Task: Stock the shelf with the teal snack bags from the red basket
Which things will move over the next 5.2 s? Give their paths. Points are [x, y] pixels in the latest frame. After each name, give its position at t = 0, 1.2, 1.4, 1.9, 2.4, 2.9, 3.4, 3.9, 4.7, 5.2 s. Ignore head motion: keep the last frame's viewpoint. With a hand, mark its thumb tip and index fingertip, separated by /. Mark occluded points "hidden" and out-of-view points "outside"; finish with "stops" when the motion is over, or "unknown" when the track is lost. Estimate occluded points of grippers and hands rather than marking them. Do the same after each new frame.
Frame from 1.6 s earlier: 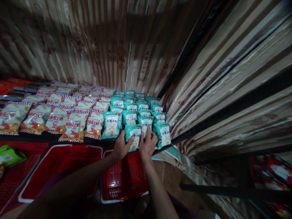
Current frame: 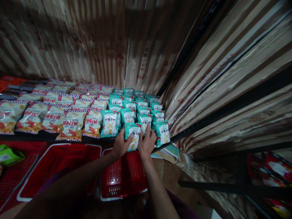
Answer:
teal snack bag: [133, 136] [131, 136] [130, 137] [128, 142] [120, 153] [123, 182] [130, 191] [123, 168] [130, 147] [127, 147]
left hand: [132, 135]/[130, 131] [130, 135]/[128, 132] [129, 137]/[127, 133] [125, 141]/[125, 136] [118, 140]/[118, 140] [114, 175]/[119, 161] outside/[113, 206] [108, 191]/[110, 188] [119, 152]/[118, 148] [122, 130]/[123, 130]
right hand: [142, 131]/[149, 124] [141, 136]/[144, 127] [139, 140]/[143, 131] [129, 144]/[130, 137] [131, 148]/[132, 138] [137, 159]/[138, 155] [145, 161]/[148, 159] [142, 152]/[139, 148] [132, 163]/[134, 147] [132, 162]/[133, 147]

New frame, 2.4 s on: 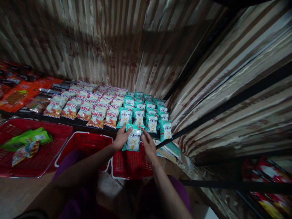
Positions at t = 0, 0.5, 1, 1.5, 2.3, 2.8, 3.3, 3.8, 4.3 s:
teal snack bag: [134, 138] [138, 153] [142, 158] [137, 146] [141, 135] [138, 136] [137, 143] [142, 139] [143, 131]
left hand: [134, 128]/[133, 130] [133, 146]/[135, 141] [131, 171]/[132, 165] [128, 157]/[129, 156] [133, 137]/[133, 135] [135, 123]/[136, 123] [138, 129]/[138, 129] [143, 143]/[139, 137] [145, 136]/[141, 129]
right hand: [143, 135]/[142, 130] [149, 139]/[148, 138] [153, 142]/[155, 142] [151, 137]/[148, 136] [143, 145]/[144, 136] [142, 146]/[142, 138] [147, 134]/[145, 132] [150, 130]/[149, 128] [147, 129]/[146, 126]

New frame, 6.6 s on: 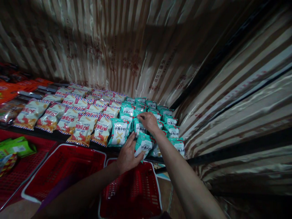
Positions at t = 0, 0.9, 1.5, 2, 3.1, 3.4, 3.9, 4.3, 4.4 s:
teal snack bag: [143, 147] [138, 139] [138, 138] [138, 138] [137, 136] [137, 136] [136, 135] stops
left hand: [142, 152]/[139, 137] [137, 147]/[127, 132] [136, 146]/[129, 131] [137, 146]/[129, 131] [136, 144]/[129, 130] stops
right hand: [139, 117]/[138, 117] [146, 151]/[148, 141] [143, 146]/[146, 137] [146, 139]/[147, 132] [144, 134]/[144, 128] [144, 134]/[146, 128] [143, 132]/[144, 126] stops

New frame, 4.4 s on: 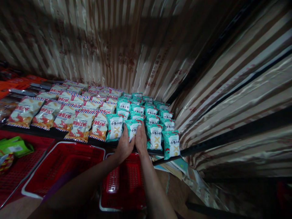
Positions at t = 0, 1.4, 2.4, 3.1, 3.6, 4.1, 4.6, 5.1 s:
teal snack bag: [133, 129] [138, 133] stops
left hand: [133, 136]/[126, 124] [134, 140]/[129, 127] [136, 147]/[136, 134] [135, 146]/[137, 134] stops
right hand: [140, 126]/[141, 120] [138, 142]/[146, 135] [149, 144]/[158, 137] [150, 140]/[158, 134] [144, 147]/[148, 137] [137, 137]/[137, 127] [136, 137]/[137, 127] [137, 143]/[139, 132]

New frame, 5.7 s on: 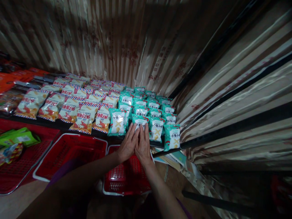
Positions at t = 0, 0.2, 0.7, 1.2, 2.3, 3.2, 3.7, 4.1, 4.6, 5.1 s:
left hand: [138, 140]/[140, 129] [136, 140]/[139, 129] [136, 140]/[139, 130] [133, 141]/[140, 133] [133, 142]/[140, 134] [131, 145]/[139, 136] [128, 146]/[137, 138] [115, 139]/[121, 130] [115, 140]/[118, 126] [115, 133]/[118, 122]
right hand: [138, 136]/[142, 125] [138, 136]/[142, 125] [137, 137]/[142, 126] [137, 139]/[141, 128] [139, 137]/[140, 126] [138, 138]/[141, 127] [138, 140]/[142, 129] [129, 143]/[130, 130] [118, 127]/[123, 120] [119, 129]/[125, 121]

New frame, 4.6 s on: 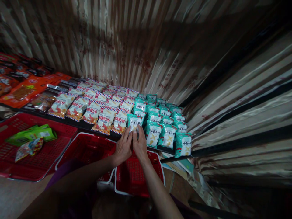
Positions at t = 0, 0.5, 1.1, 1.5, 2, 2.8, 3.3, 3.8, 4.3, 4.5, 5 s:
left hand: [130, 143]/[134, 131] [132, 137]/[135, 127] [135, 131]/[134, 121] [134, 129]/[136, 120] [134, 130]/[135, 122] [131, 100]/[132, 95] [129, 96]/[130, 92] [130, 95]/[130, 96] stops
right hand: [135, 132]/[138, 125] [136, 133]/[140, 126] [138, 125]/[141, 119] [138, 126]/[142, 121] [136, 129]/[141, 121] [141, 95]/[140, 91] [137, 94]/[136, 92] [137, 94]/[136, 92] [137, 94]/[135, 93] [137, 94]/[135, 94] [136, 95]/[133, 95]

